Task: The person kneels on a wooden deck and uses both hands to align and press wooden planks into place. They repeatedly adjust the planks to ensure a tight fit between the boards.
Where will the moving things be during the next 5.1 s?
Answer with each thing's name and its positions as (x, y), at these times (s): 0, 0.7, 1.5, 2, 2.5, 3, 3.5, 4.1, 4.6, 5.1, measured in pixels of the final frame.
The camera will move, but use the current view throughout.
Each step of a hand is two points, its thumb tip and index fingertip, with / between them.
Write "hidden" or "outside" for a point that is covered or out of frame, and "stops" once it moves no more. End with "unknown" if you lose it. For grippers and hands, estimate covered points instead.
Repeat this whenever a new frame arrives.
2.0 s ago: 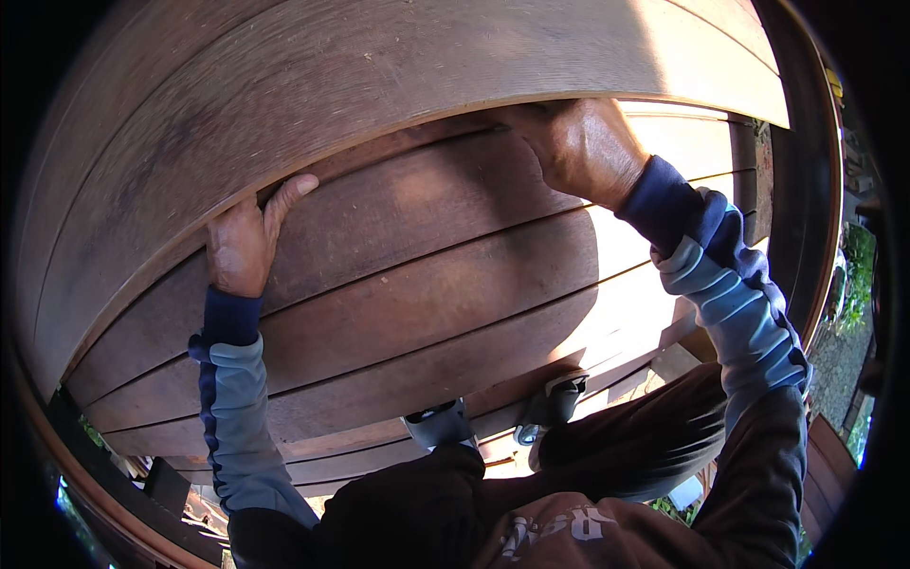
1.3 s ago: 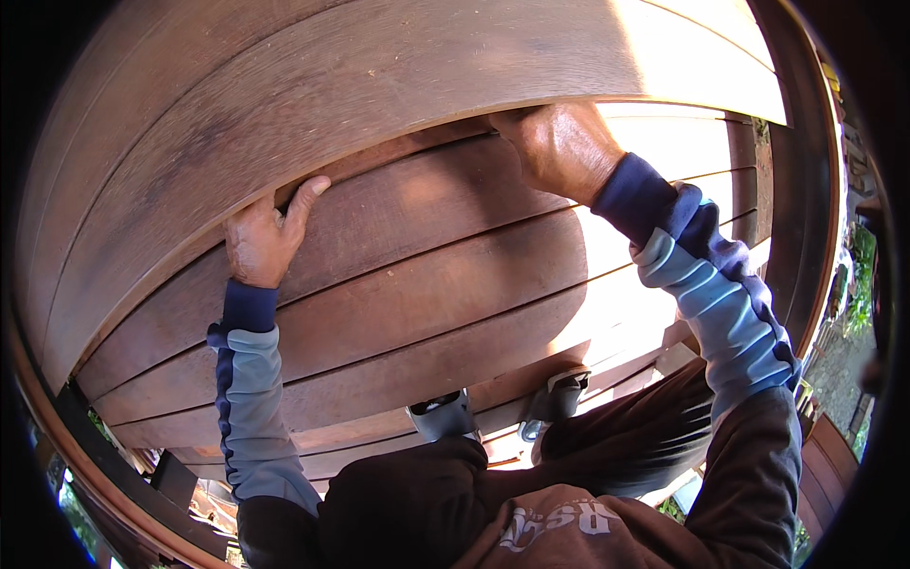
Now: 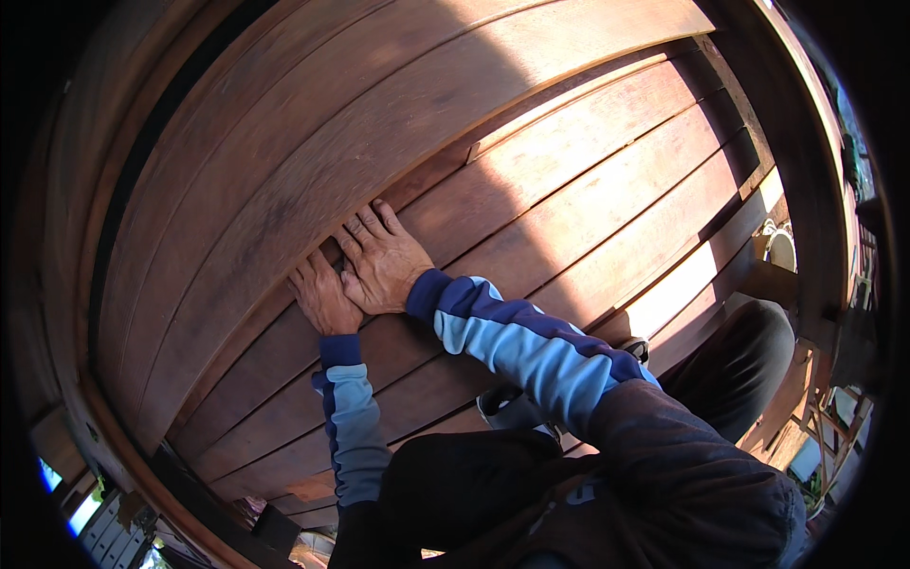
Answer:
right hand: (345, 278)/(339, 222) (345, 279)/(343, 227) (346, 279)/(344, 228) (346, 279)/(344, 229) (344, 277)/(345, 226) (340, 275)/(340, 223) (344, 277)/(341, 223) (343, 280)/(341, 225) (343, 279)/(342, 225) (477, 174)/(492, 160)

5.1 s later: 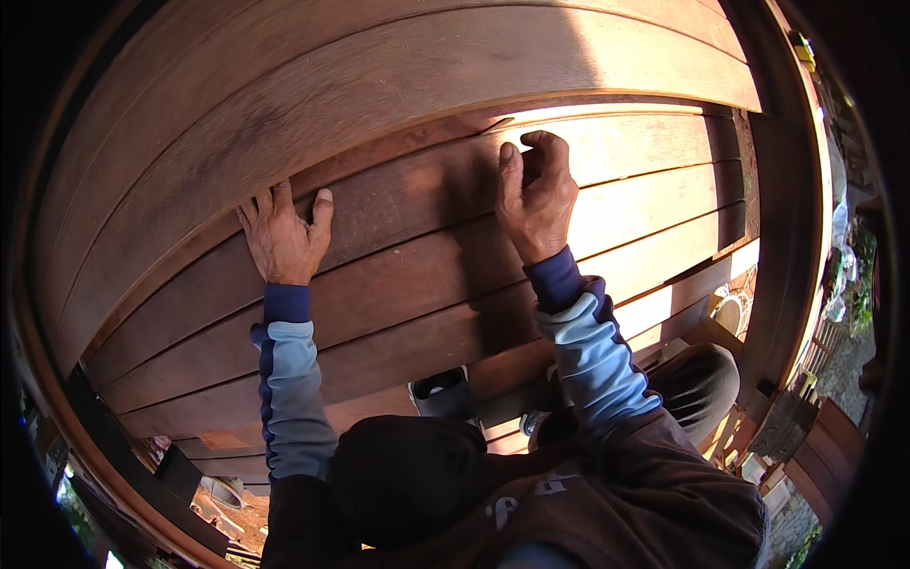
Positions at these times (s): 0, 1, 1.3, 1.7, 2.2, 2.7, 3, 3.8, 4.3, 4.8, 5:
thin wooden spacer stick: (496, 125) (493, 122) (501, 120) (509, 125) (482, 127) hidden hidden hidden hidden hidden (645, 106)
narrow wooden plank: (412, 142) (396, 145) (402, 144) (402, 145) (399, 147) (413, 145) (405, 155) (377, 161) (378, 161) (403, 151) (417, 145)
left hand: (325, 193)/(279, 171) (326, 194)/(281, 171) (327, 194)/(282, 175) (331, 194)/(284, 175) (329, 196)/(282, 177) (326, 195)/(285, 178) (333, 193)/(292, 174) (349, 192)/(307, 169) (345, 192)/(304, 169) (331, 187)/(291, 172) (332, 190)/(292, 175)
right hand: (495, 149)/(514, 140) (507, 125)/(511, 122) (507, 126)/(508, 117) (519, 125)/(520, 119) (516, 124)/(510, 121) (535, 161)/(522, 128) (522, 146)/(520, 129) (531, 135)/(528, 123) (518, 129)/(518, 113) (518, 147)/(523, 143) (631, 125)/(632, 119)

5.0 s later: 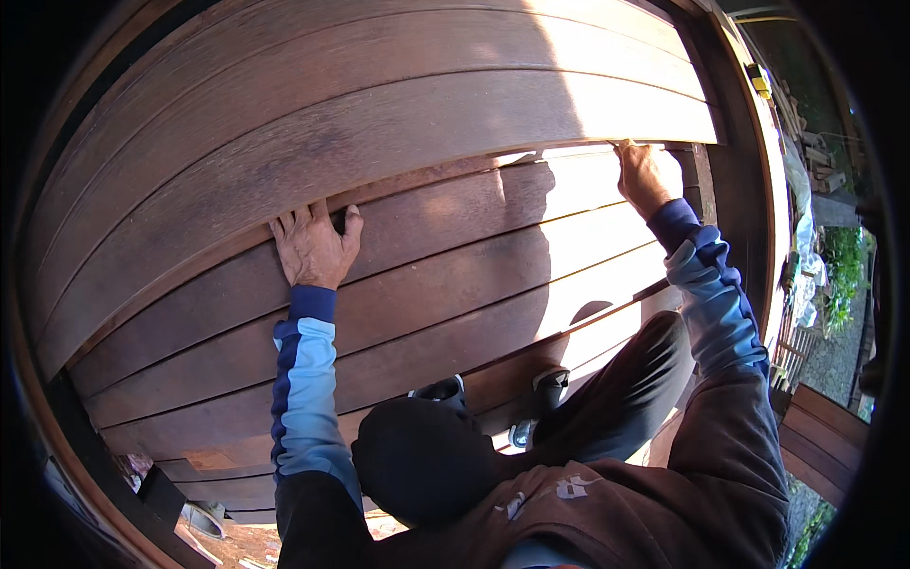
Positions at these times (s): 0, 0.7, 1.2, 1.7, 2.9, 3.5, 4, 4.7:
thin wooden spacer stick: (616, 147) (496, 219) (607, 286) (692, 322) (317, 515) (156, 374) (155, 303) (149, 302)
narrow wooden plank: (427, 176) (363, 184) (383, 177) (383, 177) (383, 177) (158, 279) (165, 277) (163, 299)
left hand: (351, 211)/(312, 194) (357, 204)/(313, 186) (439, 505)/(427, 507) outside (161, 462)/(153, 444) (125, 328)/(107, 311) (129, 316)/(113, 296) (131, 322)/(120, 308)
right hand: (604, 163)/(605, 158) (506, 226)/(502, 224) (618, 289)/(615, 294) (706, 342)/(700, 343) (359, 529)/(356, 518) (195, 370)/(180, 361) (190, 294)/(185, 284) (181, 301)/(173, 287)

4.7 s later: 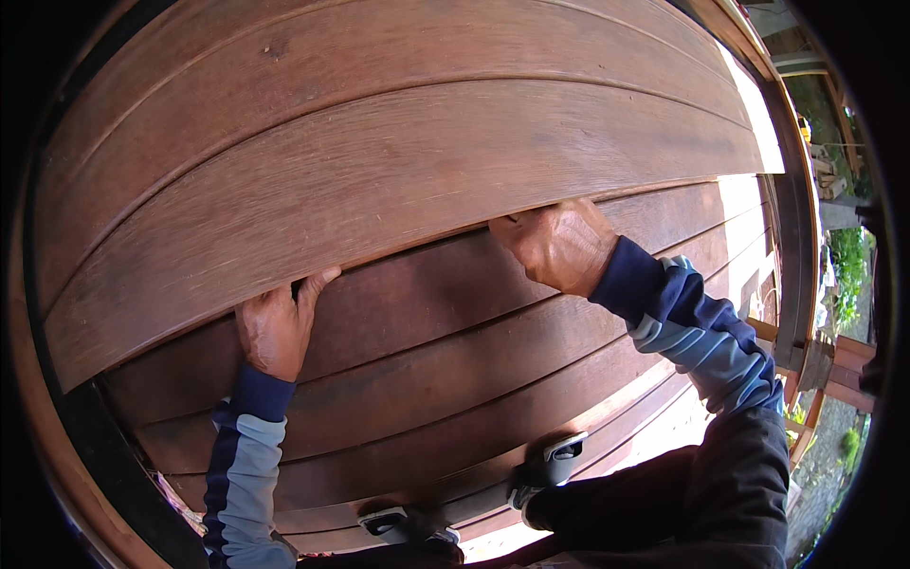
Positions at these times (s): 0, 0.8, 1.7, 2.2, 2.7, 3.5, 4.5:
thin wooden spacer stick: (509, 219) (506, 184) (520, 217) stops
narrow wooden plank: (441, 238) (421, 206) (452, 197) (447, 220) (448, 225) (435, 227) (441, 219)
left hand: (336, 274)/(294, 252) (346, 253)/(284, 214) (317, 255)/(284, 209) (322, 300)/(286, 230) (328, 299)/(297, 241) (344, 291)/(304, 237) (330, 284)/(299, 231)
right hand: (522, 236)/(505, 215) (516, 212)/(496, 191) (319, 266)/(339, 204) (326, 302)/(345, 235) (328, 303)/(348, 242) (339, 293)/(356, 233) unknown

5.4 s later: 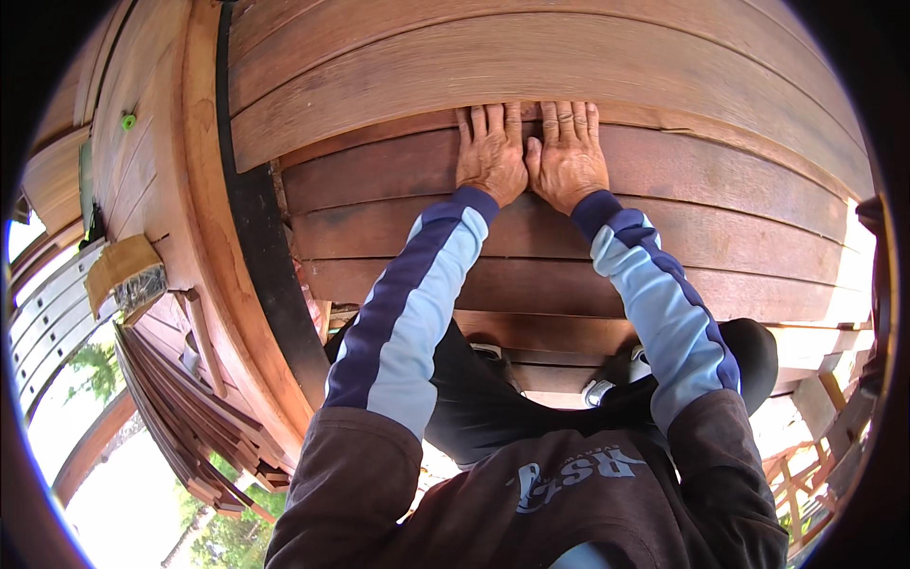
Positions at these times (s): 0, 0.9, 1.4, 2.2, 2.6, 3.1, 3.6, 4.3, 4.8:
left hand: (530, 139)/(510, 89) (526, 136)/(509, 91) (523, 136)/(507, 91) (521, 135)/(508, 90) (514, 135)/(505, 91) stops

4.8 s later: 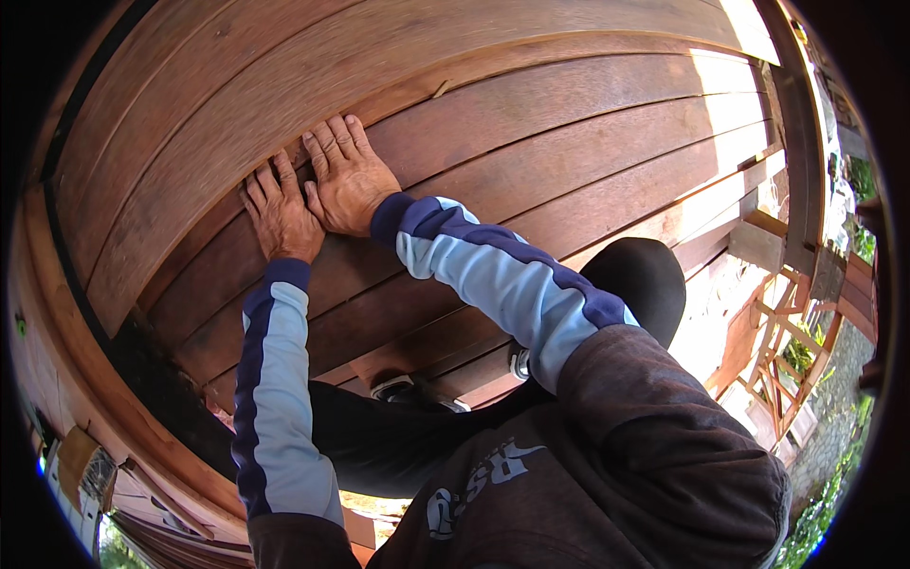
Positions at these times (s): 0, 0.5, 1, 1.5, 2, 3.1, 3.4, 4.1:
thin wooden spacer stick: (439, 90) (439, 90) (439, 90) (439, 90) (433, 81) (433, 81) (433, 92) (491, 33)
narrow wooden plank: (394, 101) (394, 100) (392, 101) (369, 117) (348, 128) (356, 121) (388, 105) (435, 83)
left hand: (305, 181)/(278, 145) (304, 176)/(277, 144) (306, 172)/(275, 142) (325, 160)/(276, 137) (325, 160)/(276, 136) (322, 163)/(278, 138) stops
right hand: (304, 188)/(312, 134) (305, 185)/(311, 131) (305, 180)/(312, 126) (459, 85)/(474, 73) (448, 70)/(451, 68) (447, 86)/(448, 81) (446, 89)/(444, 86) (480, 50)/(496, 48)

